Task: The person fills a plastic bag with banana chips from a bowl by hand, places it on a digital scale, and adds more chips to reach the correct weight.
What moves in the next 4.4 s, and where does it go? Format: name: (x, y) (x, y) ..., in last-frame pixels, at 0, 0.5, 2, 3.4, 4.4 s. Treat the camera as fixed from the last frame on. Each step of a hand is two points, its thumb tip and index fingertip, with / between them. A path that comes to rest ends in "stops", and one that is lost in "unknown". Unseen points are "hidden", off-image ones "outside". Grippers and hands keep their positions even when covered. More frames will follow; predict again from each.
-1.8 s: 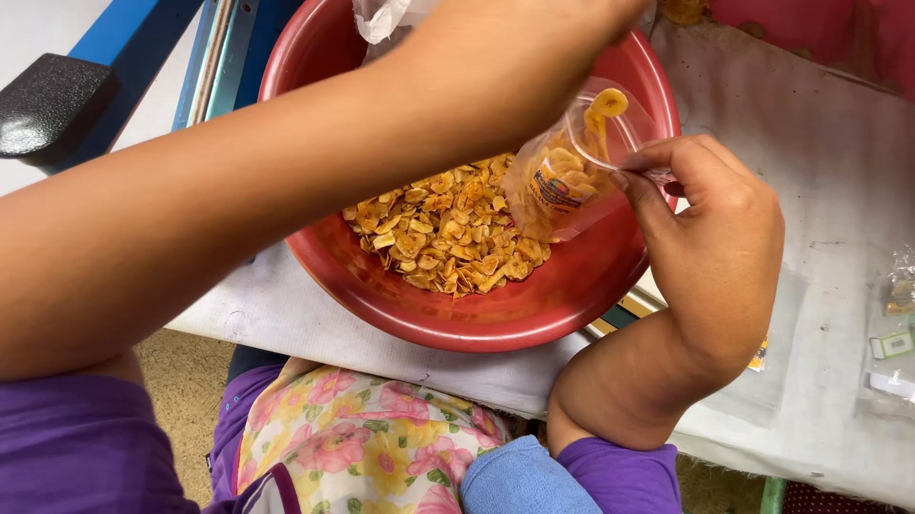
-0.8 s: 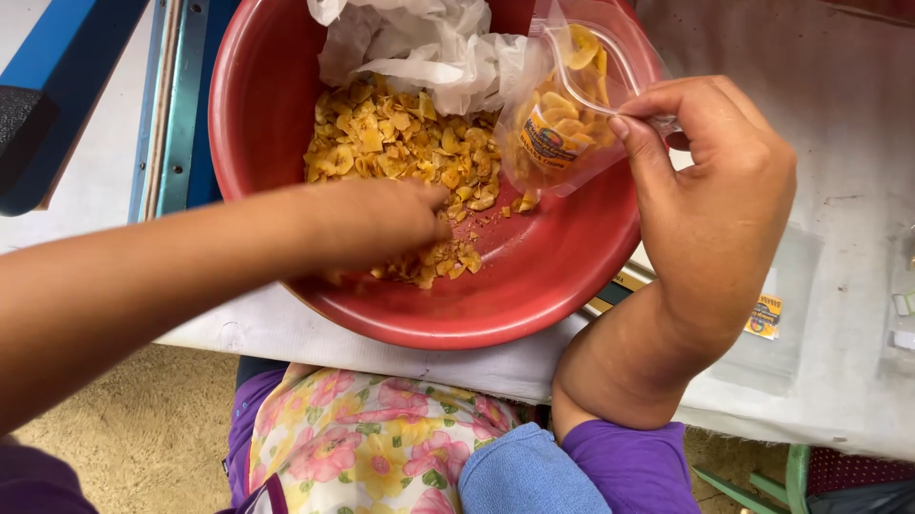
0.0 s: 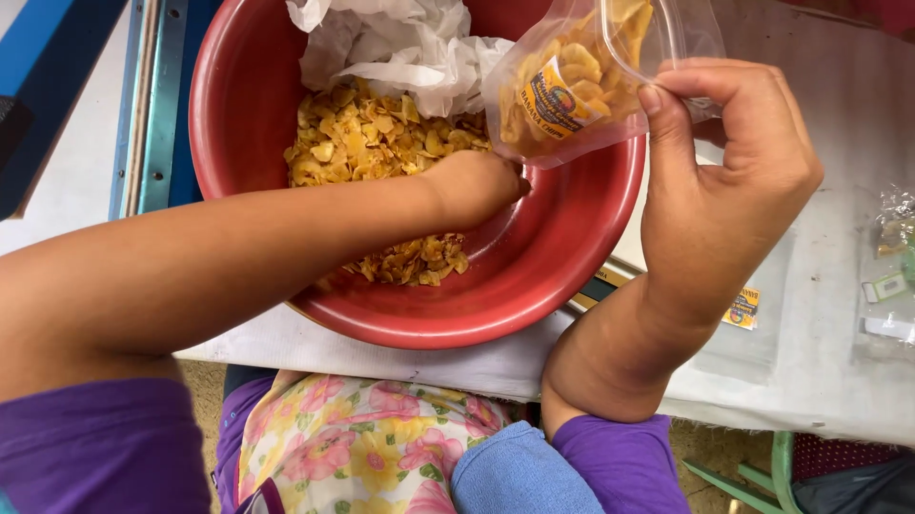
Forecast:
clear zip bag of banana chips: (589, 79) (553, 131) (547, 132) (548, 132) (582, 87)
left hand: (499, 197)/(510, 194) (510, 59)/(521, 45) (386, 211)/(441, 183) (451, 208)/(457, 202) (448, 260)/(473, 203)
right hand: (657, 99)/(665, 94) (611, 129)/(620, 122) (589, 140)/(604, 123) (594, 144)/(602, 128) (631, 94)/(643, 93)

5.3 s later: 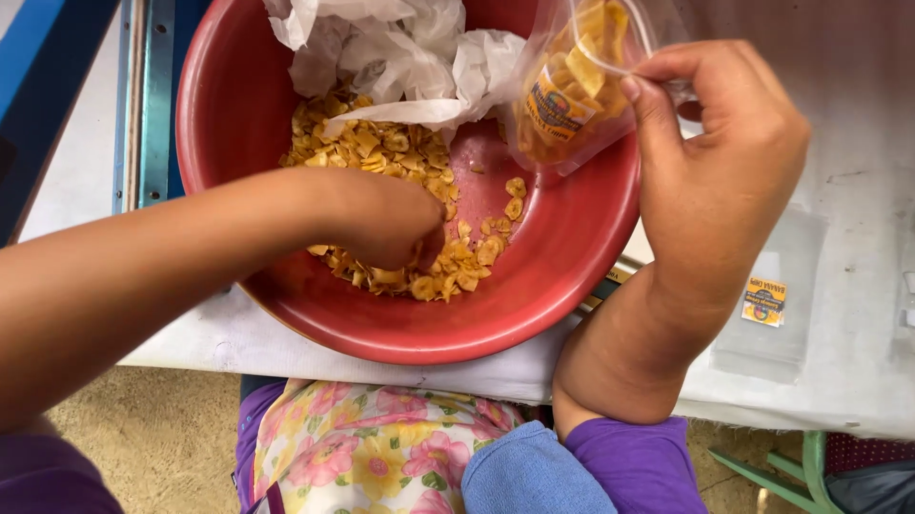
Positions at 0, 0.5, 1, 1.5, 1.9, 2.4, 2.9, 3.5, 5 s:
clear zip bag of banana chips: (579, 83) (575, 90) (567, 93) (563, 89) (559, 99) (554, 105) (533, 157) (536, 175) (548, 124)
left hand: (392, 258)/(421, 270) (406, 181)/(426, 176) (383, 162)/(424, 162) (491, 199)/(508, 188) (466, 128)/(457, 147) (406, 175)/(413, 149) (537, 89)/(541, 52) (501, 122)/(524, 106) (393, 160)/(429, 124)
right hand: (639, 91)/(648, 72) (634, 92)/(640, 89) (622, 100)/(629, 97) (609, 91)/(623, 85) (606, 99)/(615, 92) (595, 106)/(611, 96) (574, 141)/(585, 127) (580, 149)/(587, 133) (598, 127)/(608, 120)

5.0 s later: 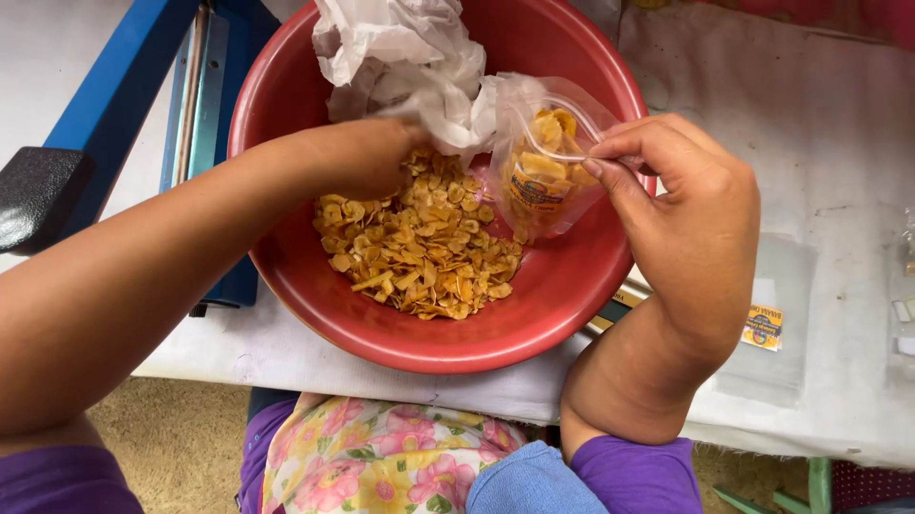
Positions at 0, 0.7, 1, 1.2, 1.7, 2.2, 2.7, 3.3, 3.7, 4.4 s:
left hand: (398, 184)/(433, 150) (430, 191)/(450, 165) (404, 270)/(447, 268) (388, 247)/(437, 270) (423, 213)/(443, 212) (449, 205)/(470, 191) (513, 262)/(522, 254) (430, 205)/(418, 196) (421, 212)/(427, 197) (440, 214)/(465, 207)

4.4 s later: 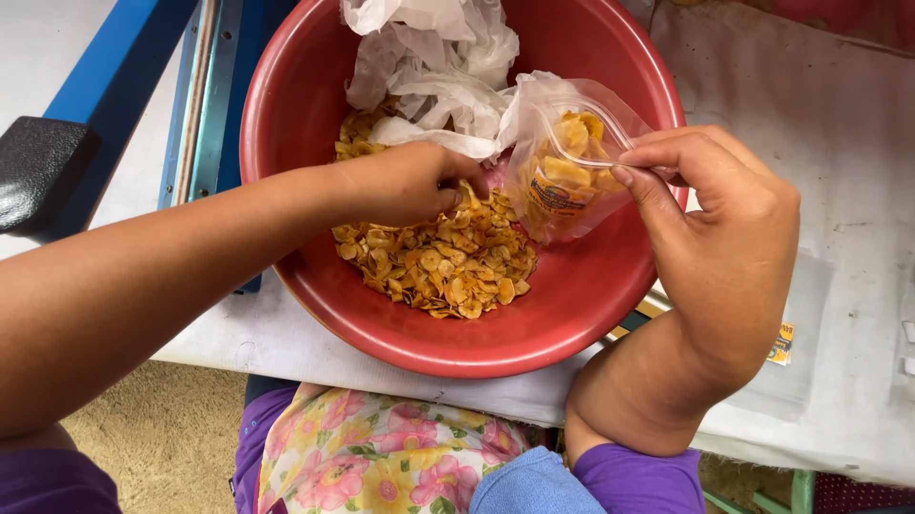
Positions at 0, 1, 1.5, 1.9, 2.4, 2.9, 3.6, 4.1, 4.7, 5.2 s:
clear zip bag of banana chips: (570, 160) (561, 156) (552, 188) (552, 208) (549, 197) (549, 208) (565, 165) (570, 163) (574, 152) (649, 119)
crumpled white paper: (436, 74) (436, 74) (436, 74) (436, 74) (436, 74) (436, 74) (439, 39) (438, 42) (438, 32) (448, 62)
left hand: (454, 200)/(480, 195) (435, 228)/(474, 228) (550, 132)/(563, 118) (579, 152)/(587, 141) (568, 160)/(593, 150) (584, 170)/(601, 157) (448, 131)/(465, 106) (442, 150)/(476, 163) (443, 126)/(489, 46) (489, 145)/(514, 118)
right hand: (627, 167)/(632, 154) (616, 160)/(623, 150) (598, 170)/(610, 158) (596, 171)/(614, 167) (604, 177)/(616, 163) (594, 179)/(600, 151) (626, 168)/(634, 156) (635, 170)/(644, 157) (650, 163)/(666, 150) (732, 167)/(749, 152)

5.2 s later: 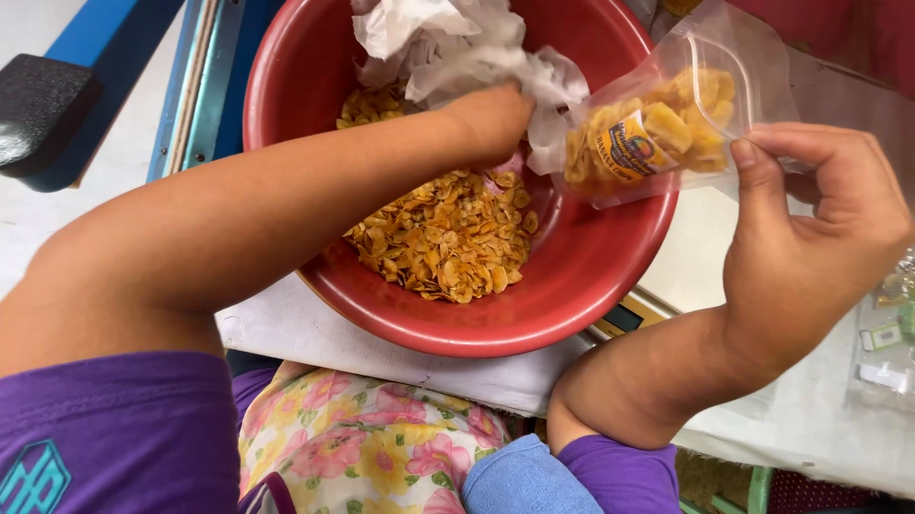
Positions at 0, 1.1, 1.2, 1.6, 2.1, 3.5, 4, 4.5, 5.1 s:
clear zip bag of banana chips: (665, 121) (651, 132) (648, 134) (664, 120) (660, 122) (642, 127) (557, 140) (630, 115) (685, 122)
crumpled white paper: (460, 57) (405, 28) (399, 25) (397, 35) (401, 23) (403, 36) (403, 47) stops
right hand: (740, 171)/(758, 157) (726, 158)/(744, 150) (719, 156)/(737, 150) (742, 144)/(757, 139) (740, 144)/(754, 138) (716, 146)/(729, 139) (613, 150)/(621, 139) (713, 122)/(728, 115) (778, 141)/(800, 146)

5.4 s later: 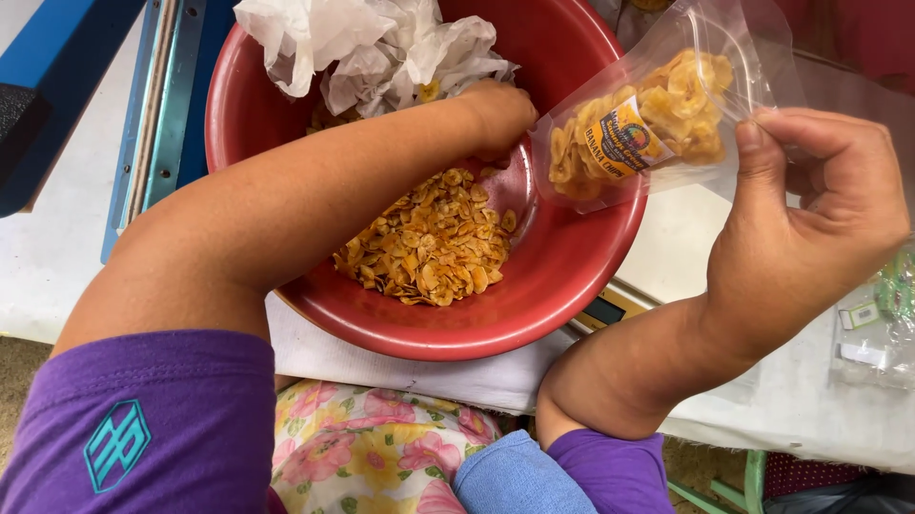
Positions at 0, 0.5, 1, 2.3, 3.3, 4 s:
crumpled white paper: (372, 51) (372, 51) (372, 51) (433, 83) (388, 52) (373, 40)
left hand: (492, 160)/(514, 136) (524, 120)/(525, 115) (496, 150)/(493, 162) (460, 54)/(486, 59) (461, 147)/(488, 142) (473, 109)/(476, 101)
right hand: (743, 156)/(761, 140) (737, 159)/(759, 143) (725, 162)/(747, 154) (711, 148)/(730, 145) (708, 151)/(727, 144) (726, 168)/(746, 151)

